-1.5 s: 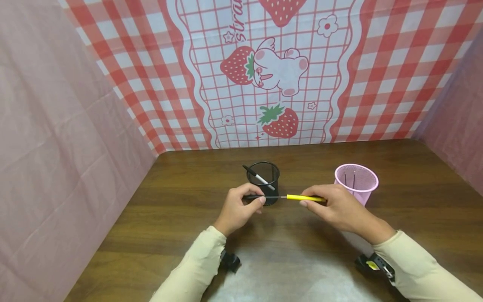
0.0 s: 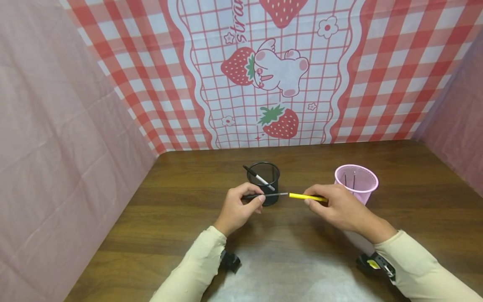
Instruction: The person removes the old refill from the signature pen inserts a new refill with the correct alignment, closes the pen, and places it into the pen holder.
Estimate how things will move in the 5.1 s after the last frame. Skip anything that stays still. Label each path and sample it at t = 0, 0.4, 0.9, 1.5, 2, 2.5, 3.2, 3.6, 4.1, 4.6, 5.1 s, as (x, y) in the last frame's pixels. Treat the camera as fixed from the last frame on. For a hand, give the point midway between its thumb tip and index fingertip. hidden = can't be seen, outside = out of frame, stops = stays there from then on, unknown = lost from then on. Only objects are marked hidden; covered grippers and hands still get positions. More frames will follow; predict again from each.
yellow pen barrel: (309, 197) (306, 200) (304, 209) (303, 212) (304, 213) (306, 213) (304, 216) (304, 216) (304, 220) stops
right hand: (309, 201) (308, 202) (307, 211) (307, 215) (309, 217) (311, 218) (311, 220) (312, 220) (312, 221) (311, 220) (308, 215)

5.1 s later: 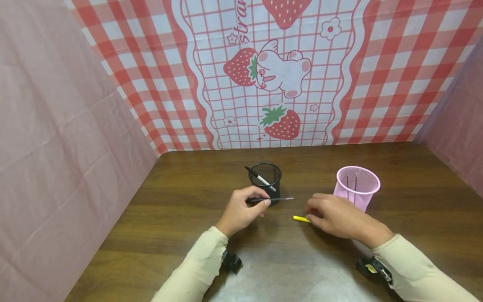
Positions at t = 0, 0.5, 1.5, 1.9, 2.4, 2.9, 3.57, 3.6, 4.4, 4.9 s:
black pen grip section: (257, 200) (258, 201) (261, 202) (263, 203) (265, 205) (266, 206) (267, 210) (268, 210) (265, 208) (264, 207)
thin black pen refill: (273, 200) (274, 200) (278, 202) (280, 203) (281, 205) (283, 207) (285, 210) (285, 210) (285, 208) (285, 206)
left hand: (273, 201) (274, 201) (278, 204) (279, 205) (281, 207) (283, 207) (284, 212) (284, 212) (282, 210) (280, 208)
right hand: (310, 216) (308, 213) (307, 206) (303, 208) (301, 209) (300, 212) (297, 214) (297, 214) (301, 212) (303, 210)

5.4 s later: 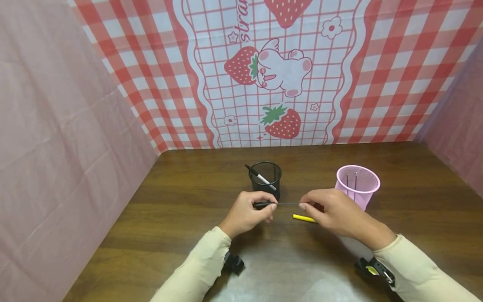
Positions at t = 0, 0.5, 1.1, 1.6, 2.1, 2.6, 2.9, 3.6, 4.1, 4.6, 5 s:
black pen grip section: (263, 205) (261, 202) (258, 201) (256, 199) (255, 199) (253, 197) (256, 199) stops
thin black pen refill: (287, 204) (287, 202) (288, 201) (288, 200) (289, 199) (289, 198) (289, 199) (290, 206) (291, 212) (293, 215) (293, 216)
left hand: (280, 206) (277, 203) (274, 201) stops

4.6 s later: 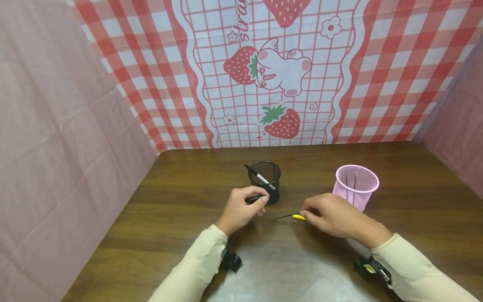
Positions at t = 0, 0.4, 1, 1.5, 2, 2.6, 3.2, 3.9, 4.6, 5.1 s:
thin black pen refill: (292, 215) (292, 216) (292, 221) (294, 224) stops
right hand: (305, 215) (305, 216) (310, 224) (310, 227) (311, 229) (310, 222) (314, 201) (332, 183) (343, 177) (338, 179)

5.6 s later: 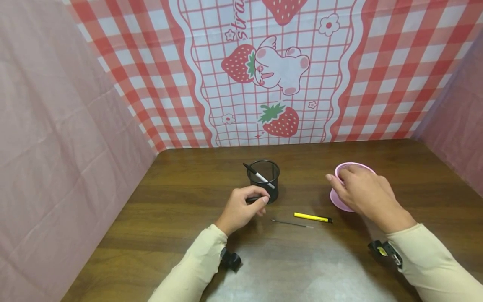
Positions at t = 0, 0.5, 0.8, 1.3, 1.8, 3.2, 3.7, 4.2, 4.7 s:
right hand: (335, 180) (338, 186) (340, 186) (343, 187) stops

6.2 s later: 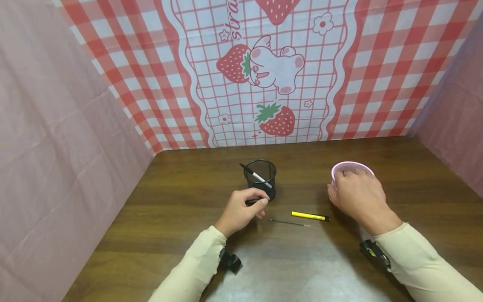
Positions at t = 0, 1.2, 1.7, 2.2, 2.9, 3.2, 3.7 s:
right hand: (338, 184) (341, 176) (347, 173) (348, 174) stops

